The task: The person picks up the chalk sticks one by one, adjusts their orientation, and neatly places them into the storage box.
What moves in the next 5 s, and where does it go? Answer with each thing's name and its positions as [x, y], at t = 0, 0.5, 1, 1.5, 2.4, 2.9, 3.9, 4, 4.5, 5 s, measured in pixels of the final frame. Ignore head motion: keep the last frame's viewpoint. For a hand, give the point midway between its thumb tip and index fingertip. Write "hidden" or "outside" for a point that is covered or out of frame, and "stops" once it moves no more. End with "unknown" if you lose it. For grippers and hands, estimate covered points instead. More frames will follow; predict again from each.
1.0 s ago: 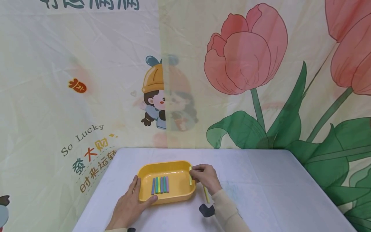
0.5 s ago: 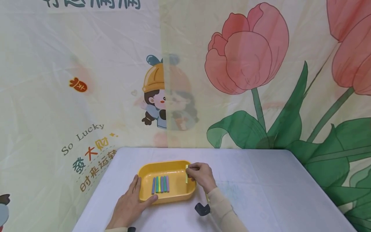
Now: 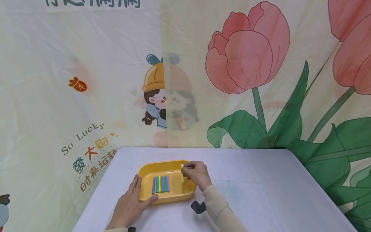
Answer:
yellow chalk stick: [183, 173] [177, 170] [172, 174] [171, 181] stops
right hand: [181, 170] [176, 168] [171, 171] [169, 177] [167, 180] [166, 178] [177, 174] [181, 173] [203, 177] [206, 187]

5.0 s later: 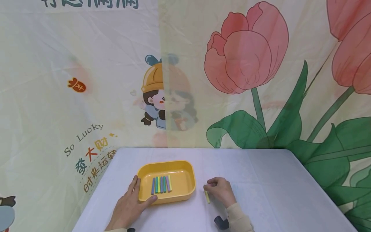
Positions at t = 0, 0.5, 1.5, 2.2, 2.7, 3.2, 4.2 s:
yellow chalk stick: [207, 195] [207, 194] [207, 194] [207, 192] [206, 188] [203, 179] [177, 171]
right hand: [205, 187] [204, 190] [205, 191] [206, 189] [204, 184] [200, 175] [176, 168]

